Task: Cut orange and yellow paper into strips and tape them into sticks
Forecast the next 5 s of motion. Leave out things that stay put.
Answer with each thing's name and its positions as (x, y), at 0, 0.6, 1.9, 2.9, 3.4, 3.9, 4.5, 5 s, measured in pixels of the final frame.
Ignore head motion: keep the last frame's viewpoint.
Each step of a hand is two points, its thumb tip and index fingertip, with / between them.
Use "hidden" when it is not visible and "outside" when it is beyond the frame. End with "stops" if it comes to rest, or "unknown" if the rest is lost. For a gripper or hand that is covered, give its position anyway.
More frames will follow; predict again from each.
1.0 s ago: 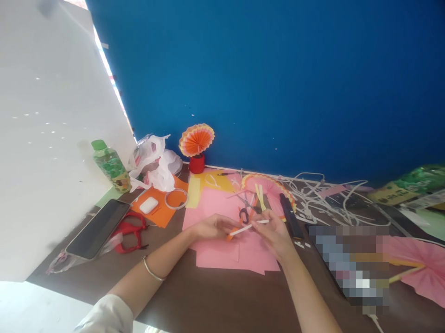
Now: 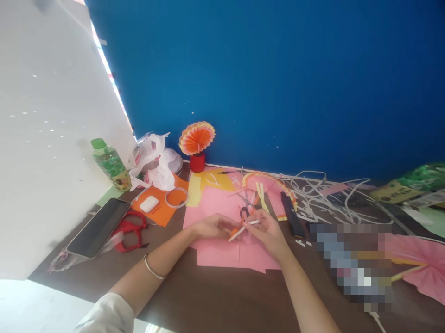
left hand: (237, 239)/(247, 230) (237, 242)/(247, 231) (239, 240)/(244, 228) (240, 240)/(245, 227) (241, 231)/(243, 225) (244, 237)/(247, 226) (243, 229)/(246, 223) (243, 224)/(244, 227)
right hand: (246, 223)/(261, 222) (245, 222)/(257, 220) (243, 221)/(255, 219) (242, 220)/(253, 209) (248, 216)/(252, 212) stops

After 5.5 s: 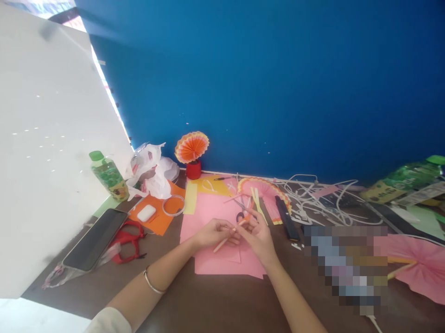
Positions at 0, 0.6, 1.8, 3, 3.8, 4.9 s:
orange paper strip: (229, 236) (230, 235) (225, 218) stops
roll of white double-sided tape: (174, 205) (174, 205) (202, 227) (208, 231) (201, 231) (187, 215)
left hand: (237, 230)/(239, 233) (237, 231)/(240, 235) (204, 242)/(206, 240) (203, 245)/(211, 229) (206, 247)/(202, 251) (191, 226)/(195, 228)
right hand: (236, 225)/(245, 210) (245, 219)/(245, 218) (216, 244)/(208, 235) (222, 234)/(216, 225) (214, 243)/(207, 238) (231, 233)/(226, 229)

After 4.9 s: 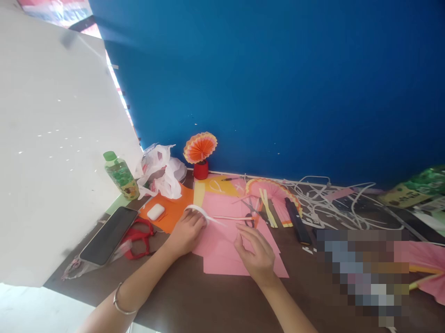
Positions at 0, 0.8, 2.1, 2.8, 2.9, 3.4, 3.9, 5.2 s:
roll of white double-sided tape: (196, 216) (187, 210) (190, 208) (188, 201) (188, 197) (199, 192) (209, 177) (198, 195)
piece of white tape: (221, 224) (219, 217) (221, 217) (225, 219) (224, 216) (223, 213) (230, 207) (283, 198)
left hand: (200, 226)/(203, 228) (189, 206)/(199, 207) (193, 207)/(202, 202) (199, 207)/(209, 200) (199, 204)/(209, 199) (204, 187)/(207, 186) (222, 177)/(225, 181) (252, 212)/(254, 211)
right hand: (241, 235)/(236, 230) (242, 231)/(240, 228) (242, 225)/(242, 227) (246, 222)/(246, 223) (246, 221)/(246, 224) (241, 227)/(244, 229) (241, 225)/(239, 226) (288, 215)/(284, 212)

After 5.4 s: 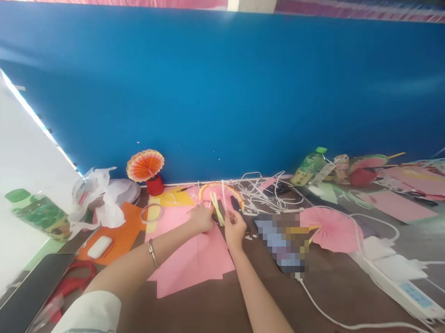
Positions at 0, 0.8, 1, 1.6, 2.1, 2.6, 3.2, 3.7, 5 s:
orange paper strip: hidden hidden hidden (181, 217) (176, 222) (178, 222) (177, 223) (176, 223) (179, 226)
piece of white tape: (224, 197) (221, 197) (221, 197) (223, 196) (190, 212) (186, 215) (184, 220) stops
left hand: (213, 223)/(213, 219) (212, 223)/(207, 221) (210, 224)/(208, 222) (181, 216)/(178, 217) (184, 232)/(186, 224) (184, 234)/(185, 221) (184, 236)/(186, 222) (185, 236)/(187, 222) (185, 239)/(187, 220)
right hand: (228, 211)/(227, 209) (226, 212)/(225, 211) (227, 212)/(225, 211) (217, 213)/(217, 212) (191, 231)/(193, 223) (187, 233)/(190, 235) (185, 232)/(187, 235) (184, 232)/(186, 236) (181, 237)/(182, 237)

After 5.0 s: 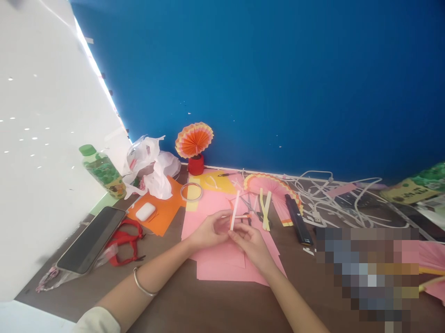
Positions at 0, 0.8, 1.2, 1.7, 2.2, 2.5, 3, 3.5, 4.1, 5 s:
orange paper strip: (232, 218) (235, 224) (236, 228) (236, 228) (236, 225) (236, 223) (239, 225) (243, 226) (239, 224) (245, 223)
piece of white tape: (235, 211) (238, 216) (238, 220) (239, 220) (242, 215) (243, 215) (245, 219) (248, 222) (241, 225) (248, 223)
left hand: (235, 234)/(238, 213) (235, 241)/(241, 216) (233, 244)/(242, 216) (234, 245)/(242, 216) (238, 239)/(238, 213) (243, 235)/(242, 227) (243, 242)/(244, 238) (242, 244)/(240, 242) (231, 224)/(231, 224) (238, 234)/(237, 238)
right hand: (229, 230)/(228, 229) (231, 230)/(233, 231) (237, 227)/(239, 228) (236, 226)/(237, 228) (237, 226)/(239, 228) (237, 227)/(239, 229) (240, 225)/(242, 226) (244, 224)/(246, 226) (247, 230)/(248, 229) (248, 224)/(249, 226)

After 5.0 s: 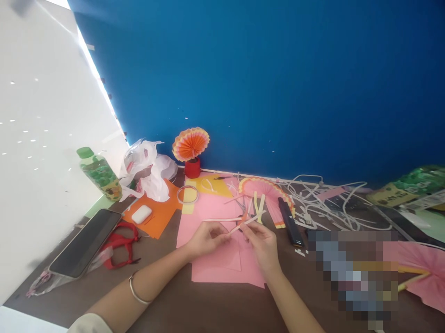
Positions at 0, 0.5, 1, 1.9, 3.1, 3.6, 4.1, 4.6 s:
orange paper strip: (238, 225) (235, 224) (237, 227) (234, 228) (228, 245) (225, 245) (232, 233) (235, 233)
piece of white tape: (242, 225) (239, 225) (242, 226) (235, 228) (228, 245) (225, 245) (235, 231) (238, 231)
left hand: (232, 235)/(231, 239) (235, 235)/(238, 235) (235, 236)/(237, 236) (234, 234)/(238, 235) (239, 241)/(236, 253) (236, 238)/(236, 248) (231, 234)/(230, 246) (233, 233)/(233, 243)
right hand: (241, 225)/(243, 228) (235, 228)/(235, 232) (239, 226)/(241, 228) (234, 229)/(236, 234) (242, 225)/(246, 221) (236, 229)/(242, 216) (246, 221)/(244, 218) (251, 219)/(249, 218)

